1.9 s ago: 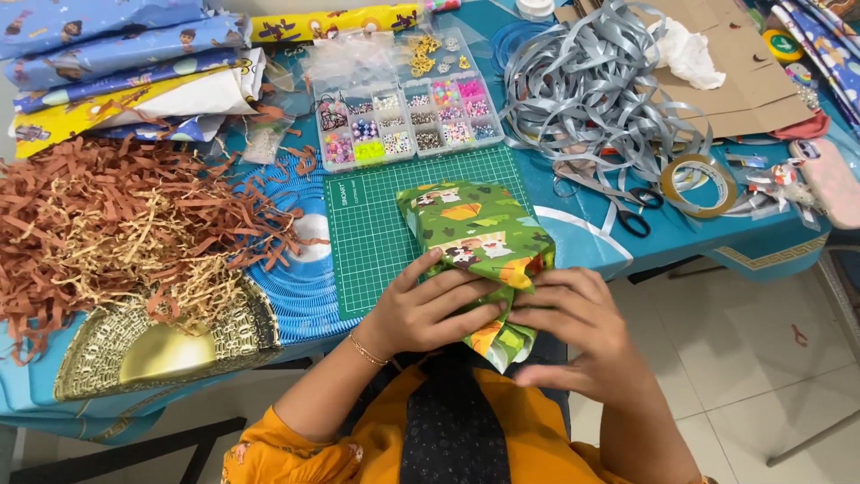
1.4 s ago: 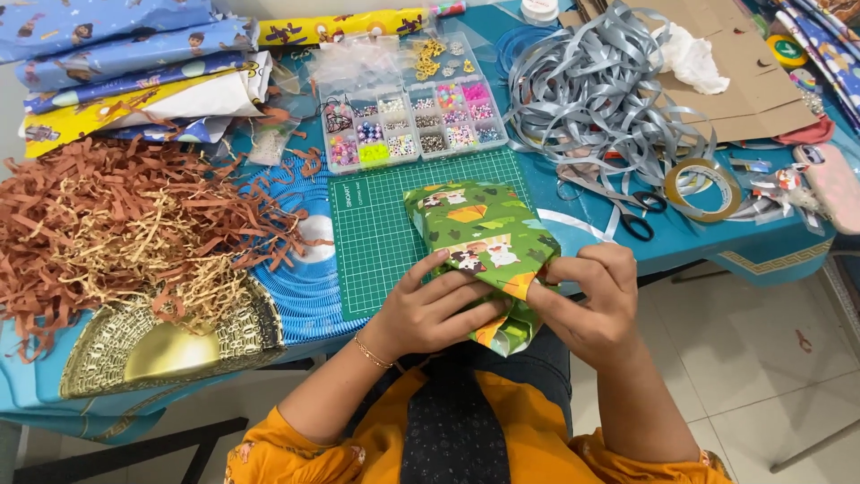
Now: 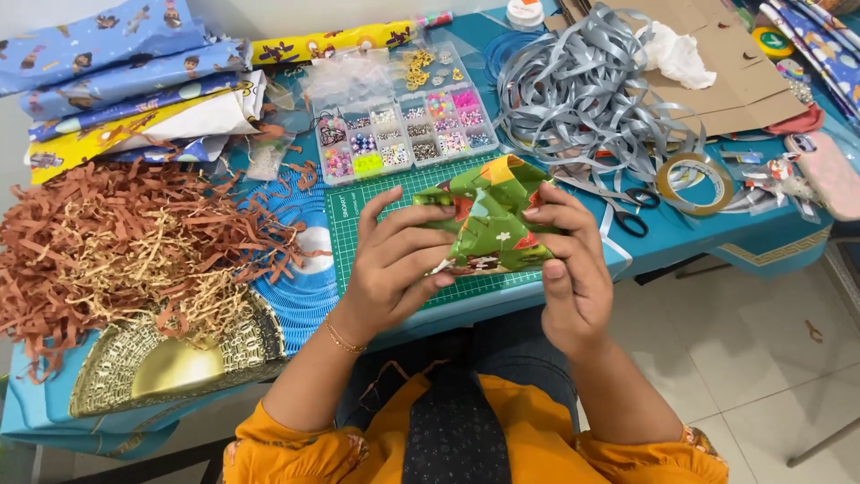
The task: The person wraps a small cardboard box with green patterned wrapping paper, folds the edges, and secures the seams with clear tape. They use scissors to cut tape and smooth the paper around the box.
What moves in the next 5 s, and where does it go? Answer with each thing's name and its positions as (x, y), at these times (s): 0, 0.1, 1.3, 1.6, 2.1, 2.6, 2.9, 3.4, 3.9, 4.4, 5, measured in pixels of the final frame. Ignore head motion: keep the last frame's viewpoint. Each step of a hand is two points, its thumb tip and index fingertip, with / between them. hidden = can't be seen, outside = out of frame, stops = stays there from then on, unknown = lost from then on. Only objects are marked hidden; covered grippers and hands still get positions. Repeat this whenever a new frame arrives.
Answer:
box wrapped in green patterned paper: (486, 222) (489, 227) (482, 244) (481, 245) (481, 240) (484, 244) (483, 245) (476, 238) (478, 240) (473, 247) (459, 245)
left hand: (454, 282)/(463, 255) (463, 288)/(471, 262) (503, 297)/(497, 253) (501, 298)/(495, 259) (498, 298)/(494, 258) (492, 289)/(487, 263) (484, 281)/(482, 277) (451, 277)/(415, 187) (460, 256)/(449, 189) (461, 238)/(462, 212) (473, 259)/(480, 231)
right hand: (554, 260)/(524, 245) (561, 256)/(527, 238) (519, 294)/(512, 278) (513, 310)/(516, 299) (520, 300)/(530, 296) (518, 273)/(542, 239) (511, 295)/(515, 254) (514, 254)/(517, 220) (509, 247)/(530, 194) (502, 239)/(504, 196) (486, 257)/(487, 241)

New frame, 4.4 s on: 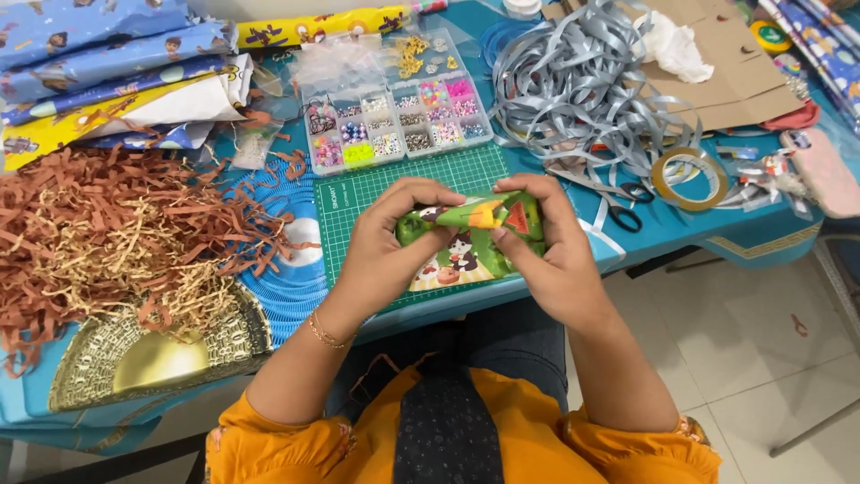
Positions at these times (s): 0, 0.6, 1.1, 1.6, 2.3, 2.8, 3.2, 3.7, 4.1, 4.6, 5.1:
box wrapped in green patterned paper: (470, 238) (450, 232) (454, 233) (492, 253) (449, 278) (461, 246) (510, 198) (538, 179) (544, 185) (544, 203) (544, 203)
left hand: (458, 229)/(460, 202) (470, 251)/(478, 222) (456, 248)/(476, 231) (453, 262)/(475, 239) (491, 331)/(479, 251) (444, 285)/(416, 245) (444, 301)/(438, 281) (455, 277)/(465, 261) (464, 306)/(462, 281) (467, 341)/(462, 305) (485, 343)/(483, 313)
right hand: (500, 230)/(503, 186) (483, 248)/(485, 232) (489, 273)/(481, 270) (528, 296)/(578, 215) (472, 215)/(428, 174) (425, 243)/(399, 205) (466, 297)/(458, 264) (585, 265)/(597, 236) (724, 189)/(731, 185) (704, 157)/(708, 158) (735, 140)/(734, 142)

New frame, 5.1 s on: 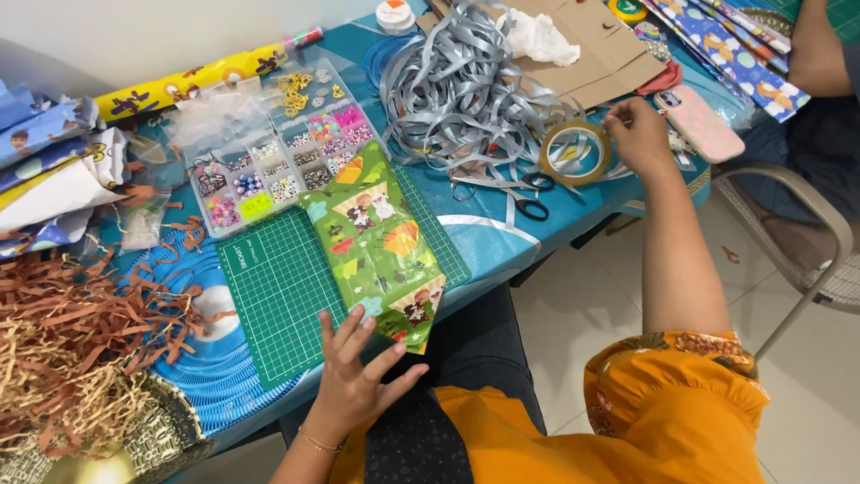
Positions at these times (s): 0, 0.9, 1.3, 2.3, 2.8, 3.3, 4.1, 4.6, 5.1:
roll of clear tape: (575, 152) (557, 157) (539, 186) (524, 175) (478, 212) (472, 229) (471, 256) (475, 264) (465, 263)
left hand: (423, 367)/(403, 344) (578, 125)/(560, 95) (553, 99)/(547, 98) (417, 93)/(413, 106) (433, 114)/(432, 107) (428, 158)/(443, 120) (423, 174)/(423, 145) (484, 255)/(503, 248) (469, 254)/(456, 249)
right hand: (611, 114)/(610, 116) (584, 112)/(580, 109) (521, 188)/(565, 133) (470, 200)/(489, 185) (472, 220)/(487, 195) (472, 223)/(457, 200) (498, 221)/(479, 227) (497, 233)/(478, 231) (480, 249)/(470, 252)

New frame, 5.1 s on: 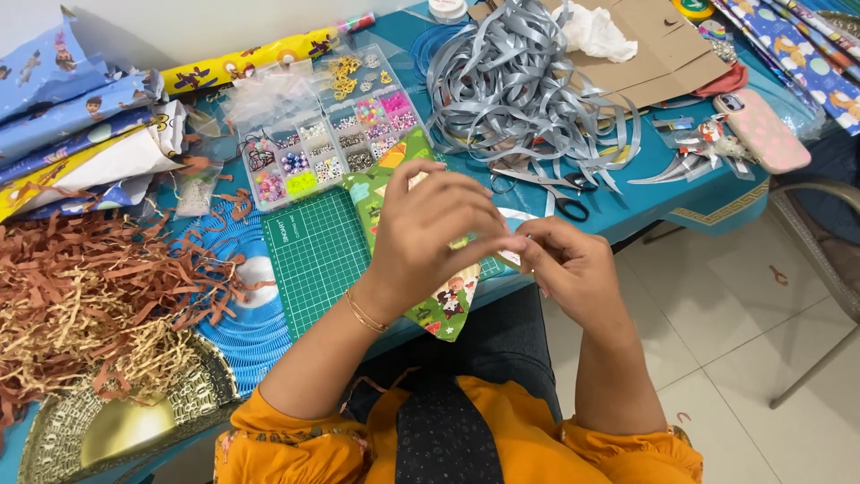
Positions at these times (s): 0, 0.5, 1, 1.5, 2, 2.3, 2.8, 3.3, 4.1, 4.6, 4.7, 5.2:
roll of clear tape: (513, 247) (555, 210) (652, 142) (566, 209) (522, 234) stops
piece of clear tape: hidden hidden hidden (422, 168) (404, 217) (407, 219) (467, 291) (754, 264) (692, 187) (706, 166) (700, 164) hidden
left hand: (517, 240)/(505, 234) (496, 181)/(488, 197) (352, 183)/(375, 199) (416, 167)/(423, 170) (393, 216)/(405, 208) (400, 223)/(409, 214) (499, 311)/(485, 255) (425, 436)/(449, 389) (378, 414)/(408, 376) (408, 409)/(433, 377) (417, 408)/(442, 378) (417, 406)/(442, 373)
right hand: (524, 238)/(514, 241) (527, 215)/(533, 213) (632, 148)/(629, 155) (565, 229)/(574, 218) (493, 263)/(499, 246) (492, 261)/(496, 250) (489, 314)/(488, 301) (754, 288)/(762, 277) (665, 208)/(678, 182) (708, 166)/(708, 180) (701, 167)/(713, 184) (595, 234)/(595, 210)

